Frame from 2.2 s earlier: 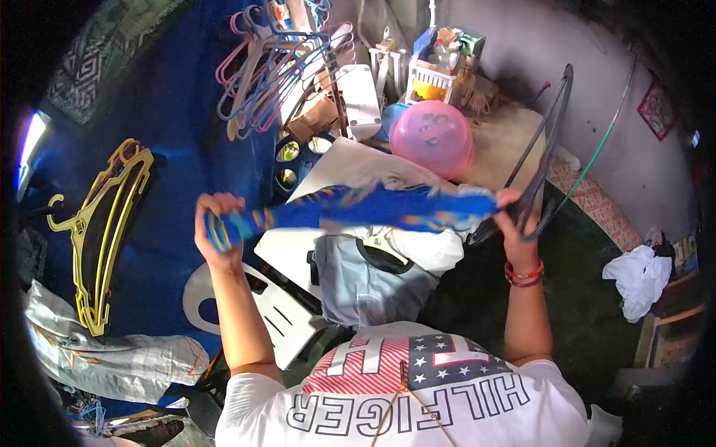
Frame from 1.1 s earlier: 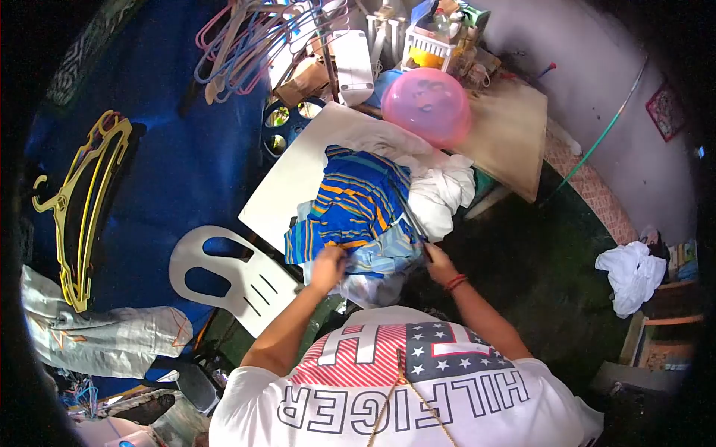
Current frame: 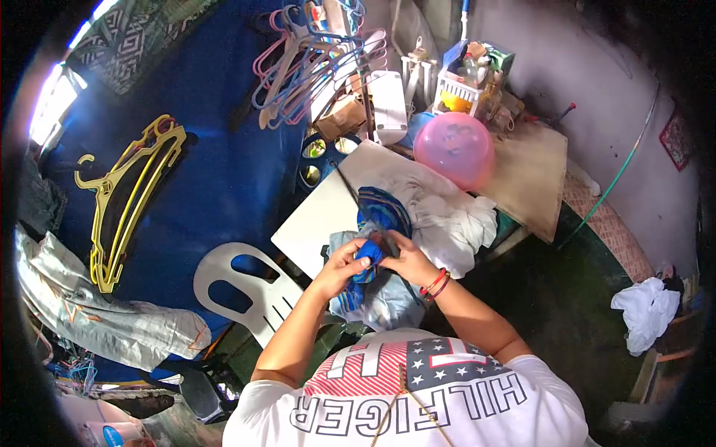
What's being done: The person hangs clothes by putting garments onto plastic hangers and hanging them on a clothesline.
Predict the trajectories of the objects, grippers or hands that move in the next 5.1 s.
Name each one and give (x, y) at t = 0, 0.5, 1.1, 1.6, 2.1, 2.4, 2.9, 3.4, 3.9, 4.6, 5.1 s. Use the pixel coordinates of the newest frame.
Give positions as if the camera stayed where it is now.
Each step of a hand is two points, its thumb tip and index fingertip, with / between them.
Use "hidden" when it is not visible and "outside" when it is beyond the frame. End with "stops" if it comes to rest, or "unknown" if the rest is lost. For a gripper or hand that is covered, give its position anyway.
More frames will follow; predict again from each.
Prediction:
blue striped underwear: (371, 244) (370, 241) (379, 253) (375, 248) (378, 256) (382, 245) (412, 225) (389, 248) (390, 246) (398, 244) (390, 263)
black plastic hanger: (360, 203) (385, 205) (433, 226) (438, 215) (460, 206) (416, 205) (533, 178) (471, 249) (462, 234) (451, 141) (448, 252)
left hand: (368, 259)/(373, 249) (356, 247)/(366, 240) (354, 251)/(371, 239) (370, 254)/(372, 231) (357, 246)/(368, 237) (373, 249)/(386, 228) (330, 237)/(331, 228) (356, 285)/(353, 280) (345, 247)/(344, 240) (354, 239)/(351, 224) (352, 239)/(351, 239)
right hand: (378, 260)/(377, 242) (394, 255)/(397, 237) (419, 248)/(421, 240) (415, 252)/(405, 250) (450, 231)/(442, 234) (420, 239)/(415, 233) (515, 197)/(510, 195) (478, 280)/(475, 278) (461, 274)/(463, 269) (442, 192)/(451, 181) (461, 259)/(462, 258)

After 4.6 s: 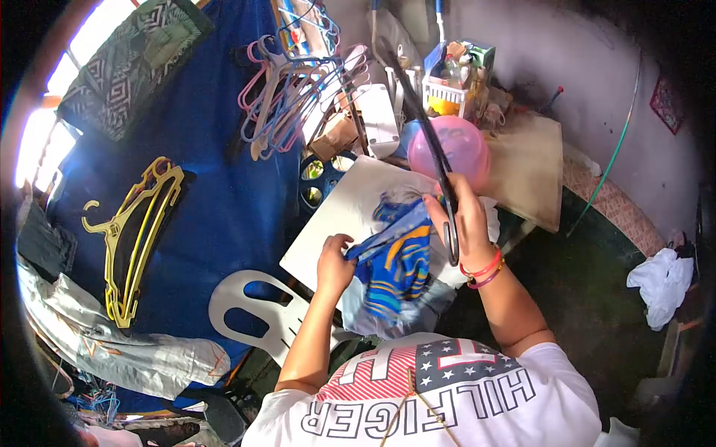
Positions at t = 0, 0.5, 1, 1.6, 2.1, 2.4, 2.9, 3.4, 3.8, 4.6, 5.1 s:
blue striped underwear: (397, 257) (395, 275) (389, 287) (363, 275) (358, 288) (363, 291) (381, 301) (369, 285) (370, 272) (410, 274) (452, 317)
black plastic hanger: (431, 151) (446, 258) (396, 258) (419, 252) (414, 245) (419, 246) (416, 249) (416, 218) (359, 202) (379, 224) (498, 302)
left hand: (355, 257)/(350, 243) (354, 257)/(353, 257) (373, 257)/(370, 247) (310, 237)/(314, 236) (335, 257)/(330, 243) (342, 254)/(341, 251) (391, 265)/(392, 255) (362, 246)/(360, 233) (288, 242)/(287, 238) (316, 258)/(313, 247) (404, 330)/(415, 313)
right hand: (429, 202)/(436, 190) (460, 264)/(462, 263) (395, 272)/(394, 266) (432, 249)/(432, 255) (441, 241)/(433, 248) (444, 245)/(438, 249) (412, 265)/(411, 258) (381, 271)/(383, 258) (447, 266)/(457, 250) (494, 247)/(491, 225) (513, 326)/(506, 311)

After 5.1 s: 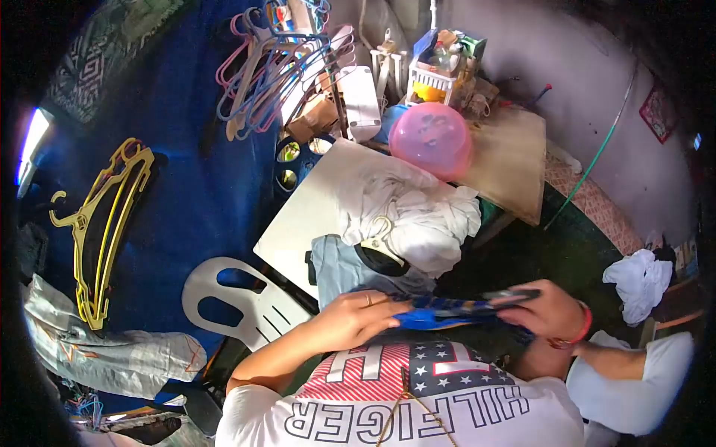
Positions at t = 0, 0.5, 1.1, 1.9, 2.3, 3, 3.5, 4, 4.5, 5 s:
blue striped underwear: (442, 314) (519, 312) (535, 270) (502, 433) outside outside outside hidden hidden hidden
black plastic hanger: (492, 301) (591, 304) (579, 270) outside outside outside hidden hidden hidden hidden
gray-blue shirt on a cream hanger: (358, 274) (372, 285) (432, 296) outside outside hidden hidden hidden hidden hidden
left hand: (393, 329)/(404, 311) (372, 251)/(371, 240) (380, 265)/(383, 260) outside outside outside unknown
right hand: (506, 325)/(499, 309) (601, 320)/(600, 309) (586, 285)/(582, 266) outside outside outside outside unknown

